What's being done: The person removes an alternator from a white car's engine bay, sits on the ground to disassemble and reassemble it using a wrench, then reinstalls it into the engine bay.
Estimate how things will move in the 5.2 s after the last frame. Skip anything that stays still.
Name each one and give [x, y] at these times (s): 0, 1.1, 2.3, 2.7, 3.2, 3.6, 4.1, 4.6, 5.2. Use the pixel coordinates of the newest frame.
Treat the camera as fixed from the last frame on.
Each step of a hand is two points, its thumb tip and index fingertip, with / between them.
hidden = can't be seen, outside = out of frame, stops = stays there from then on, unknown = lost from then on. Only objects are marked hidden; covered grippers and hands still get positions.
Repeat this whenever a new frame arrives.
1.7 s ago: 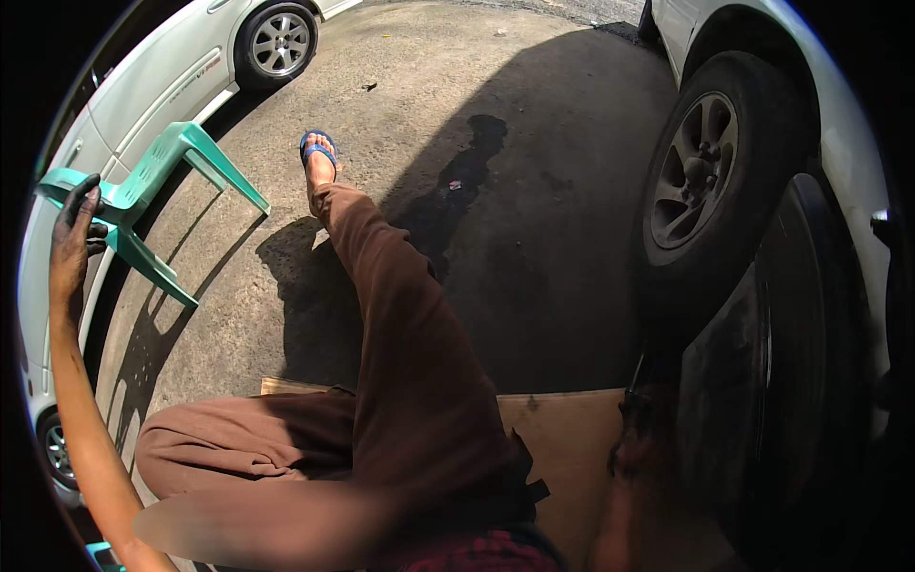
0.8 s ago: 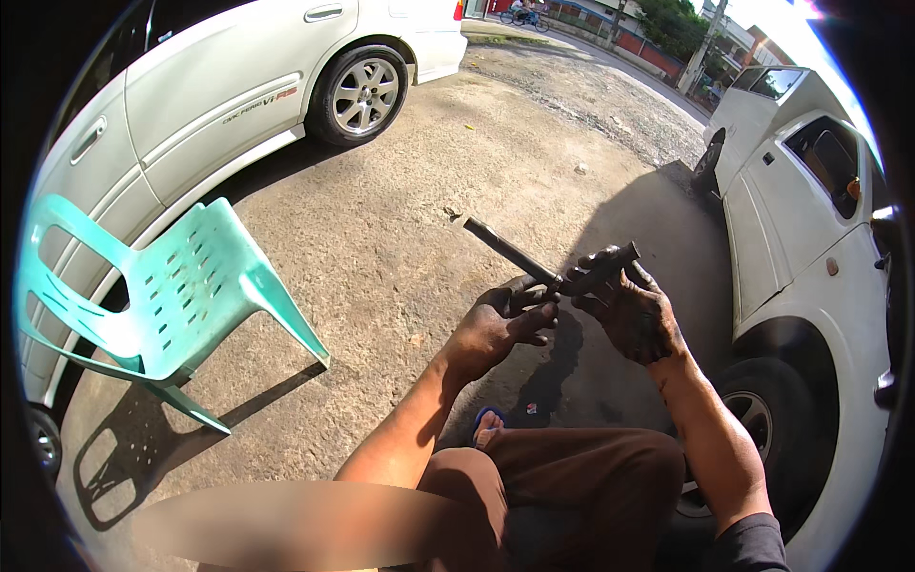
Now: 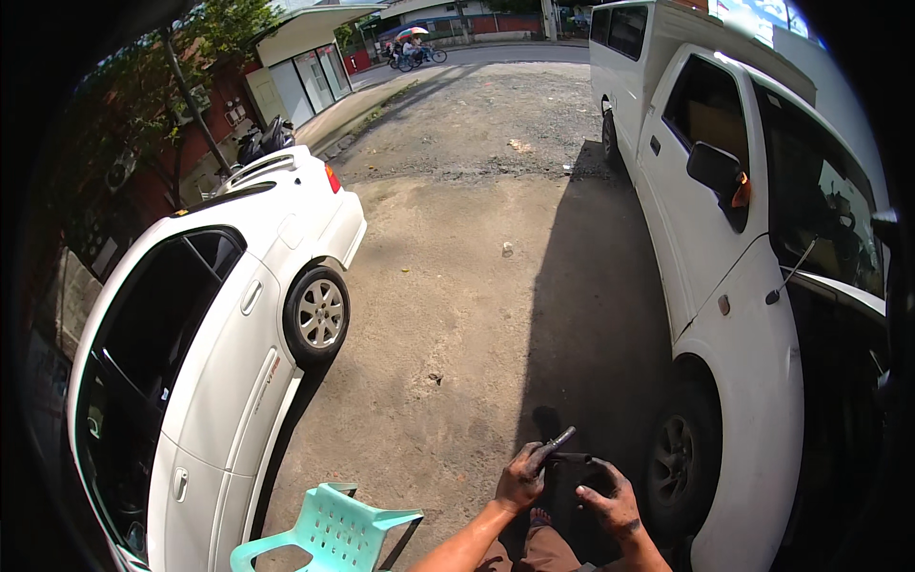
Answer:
bent black rubber hose with clamp: [552, 452] [833, 432] [770, 472] [767, 484] stops
dark blue and red rag: hidden hidden hidden [783, 522] [762, 539] [764, 534] [760, 538] [746, 550] [752, 547]
left hand: [549, 465]/[550, 445] [822, 464]/[821, 460] [769, 465]/[763, 469] [765, 482]/[760, 486] [761, 494]/[751, 498] [768, 488]/[760, 494] [759, 493]/[749, 497] [772, 498]/[756, 501] [769, 499]/[752, 502]
right hand: [584, 484]/[588, 469] [815, 485]/[831, 471] unknown

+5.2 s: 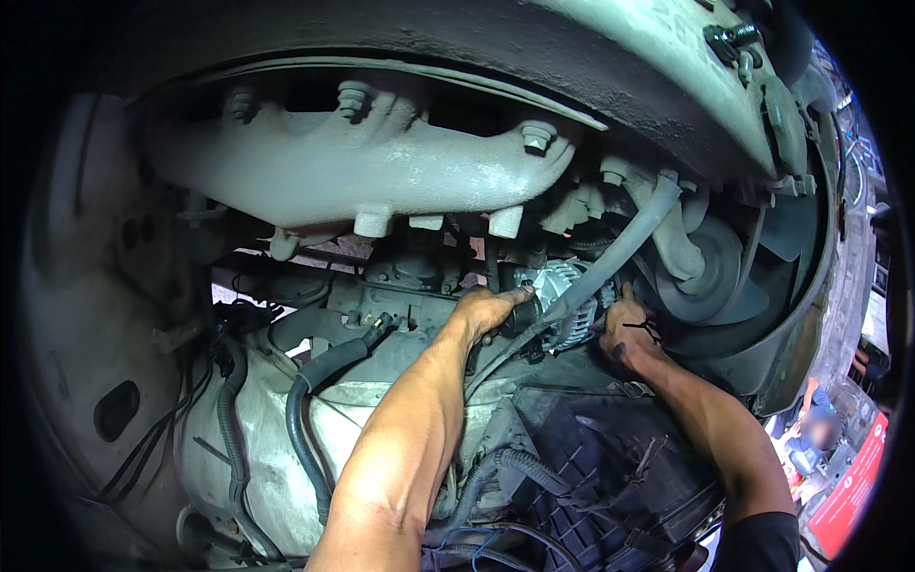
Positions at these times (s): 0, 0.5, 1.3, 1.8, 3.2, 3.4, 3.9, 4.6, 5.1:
silver alternator with black vacuum pump: [562, 303] [562, 308] [573, 318] [545, 296] [533, 285] [534, 284] [521, 306] [418, 306] [406, 308]
bent black rubber hose with clamp: [493, 276] [484, 273] [494, 263] hidden [439, 329] [438, 330] [378, 279] [276, 353] [285, 326]
dark blue and red rag: [605, 322] [605, 330] [618, 344] [616, 354] [609, 309] [605, 309] [602, 332] [550, 317] [503, 303]
left hand: [533, 291]/[508, 314] [530, 288]/[502, 315] [534, 281]/[491, 300] [489, 247]/[462, 271] [460, 245]/[473, 249] [470, 248]/[480, 257] [464, 304]/[461, 302] [394, 363]/[367, 317] [398, 337]/[391, 329]
right hand: [610, 339]/[614, 326] [607, 336]/[615, 323] [612, 345]/[633, 333] [601, 337]/[609, 318] [604, 249]/[578, 259] [599, 250]/[576, 263] [587, 278]/[575, 296] [484, 270]/[476, 282] [504, 310]/[503, 298]

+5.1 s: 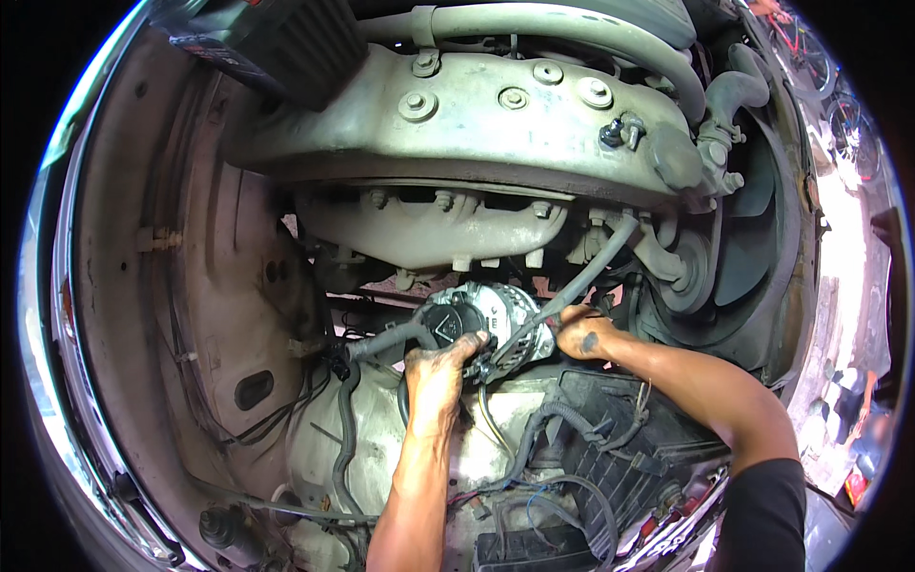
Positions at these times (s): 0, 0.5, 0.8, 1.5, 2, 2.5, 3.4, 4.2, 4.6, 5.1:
silver alternator with black vacuum pump: [483, 329] [474, 319] [476, 324] [466, 334] [460, 404] outside outside [428, 482] [428, 463] [427, 479]
bent black rubber hose with clamp: [400, 335] [389, 307] [384, 308] [392, 335] [342, 451] hidden outside [423, 498] [423, 482] [395, 489]
dark blue and red rag: [558, 326] [568, 334] [574, 339] [545, 354] [520, 362] [531, 500] outside [462, 451] [466, 431] [458, 435]
left hand: [478, 340]/[473, 338] [464, 317]/[462, 316] [455, 313]/[446, 312] [472, 347]/[463, 338] [445, 426]/[421, 393] outside outside [436, 494]/[423, 487] [437, 477]/[422, 470] [401, 487]/[400, 481]
right hand: [558, 330]/[558, 323] [547, 349]/[541, 333] [556, 322]/[553, 316] [515, 289]/[527, 302] [481, 287]/[495, 296] [520, 511]/[513, 458] outside [450, 445]/[452, 447] [459, 430]/[458, 425] [451, 440]/[452, 428]

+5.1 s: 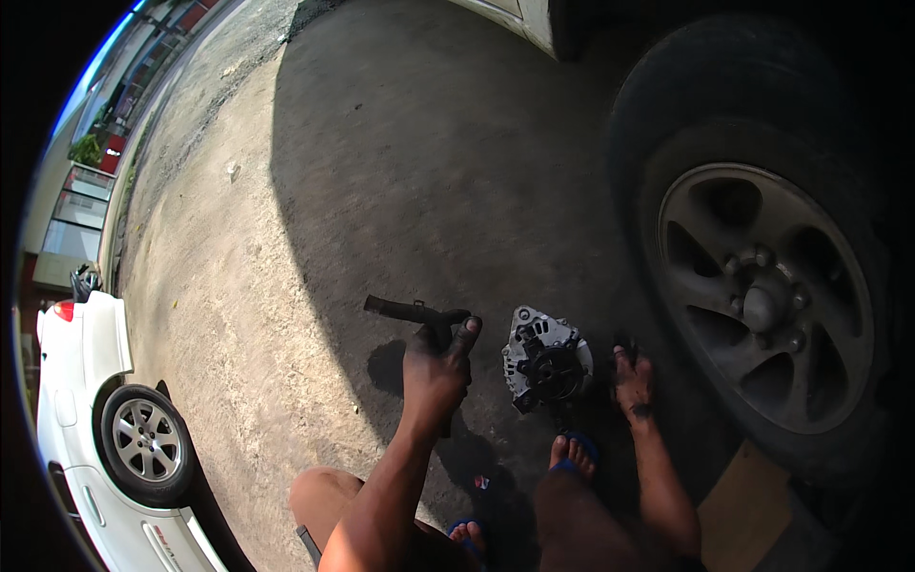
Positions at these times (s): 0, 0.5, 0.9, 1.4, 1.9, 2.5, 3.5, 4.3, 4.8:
bent black rubber hose with clamp: [440, 317] [466, 287] [480, 252] [486, 256] [480, 259] [500, 248] [478, 244] [469, 258] [483, 243]
left hand: [478, 320]/[465, 320] [459, 254]/[469, 258] [462, 239]/[493, 244] [471, 238]/[503, 244] [471, 242]/[488, 257] [506, 237]/[510, 256] [483, 244]/[494, 270] [472, 262]/[482, 287] [474, 250]/[495, 275]
right hand: [610, 350]/[615, 338] [538, 381]/[569, 317] [537, 397]/[571, 331] [534, 397]/[561, 342] [524, 404]/[545, 339] [528, 395]/[546, 335] [529, 375]/[548, 338] stops

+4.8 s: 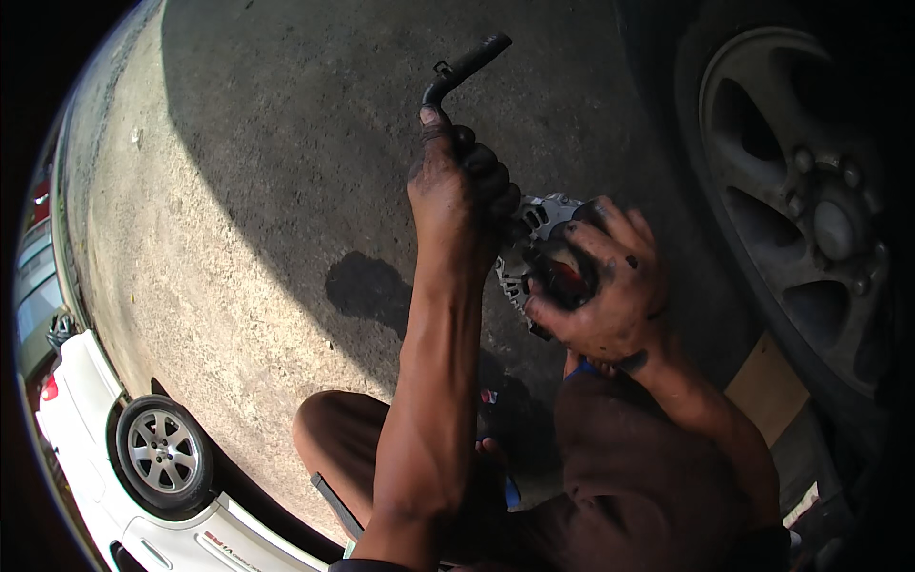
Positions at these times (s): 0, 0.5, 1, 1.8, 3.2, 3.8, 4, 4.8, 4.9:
silver alternator with black vacuum pump: [546, 257] [552, 254] [551, 254] [541, 254] [515, 279] [543, 265] [542, 265] [544, 267] [549, 271]
bent black rubber hose with clamp: [433, 103] [418, 106] [423, 112] [406, 170] [420, 285] [429, 283] [459, 340] [468, 378] [473, 384]
left hand: [420, 116]/[461, 148] [426, 116]/[465, 156] [423, 120]/[457, 166] [423, 163]/[449, 183] [471, 308]/[451, 284] [457, 336]/[463, 299] [450, 358]/[470, 318] [459, 397]/[475, 369] [461, 405]/[477, 372]
right hand: [544, 286]/[566, 239] [543, 291]/[567, 245] [539, 293]/[563, 246] [538, 298]/[548, 238] [548, 307]/[514, 250] [553, 322]/[586, 230] [557, 324]/[593, 235] [558, 325]/[578, 244] [561, 322]/[568, 244]

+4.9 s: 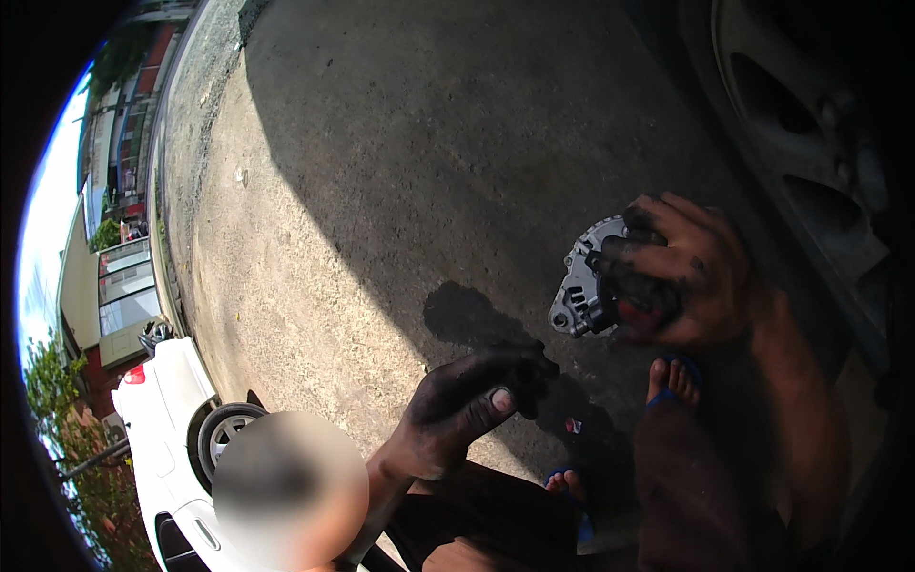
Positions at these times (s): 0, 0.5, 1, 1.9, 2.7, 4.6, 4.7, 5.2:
silver alternator with black vacuum pump: [609, 280] [623, 285] [623, 285] [625, 315] [650, 287] [626, 250] stops
bent black rubber hose with clamp: [526, 378] [532, 407] [690, 369] [653, 224] [580, 195] [552, 272] stops
dark blue and red rag: hidden hidden [733, 376] [742, 356] [708, 363] [715, 335] stops
left hand: [509, 391]/[535, 371] [558, 376]/[554, 351] [722, 376]/[696, 344] [668, 256]/[666, 206] [616, 218]/[597, 203] [685, 328]/[675, 286] stops
right hand: [625, 332]/[616, 248] [709, 229]/[719, 154] [722, 398]/[715, 361] [749, 359]/[735, 348] [727, 369]/[713, 326] [717, 329]/[709, 326] [719, 331]/[711, 323] [710, 330]/[712, 327]

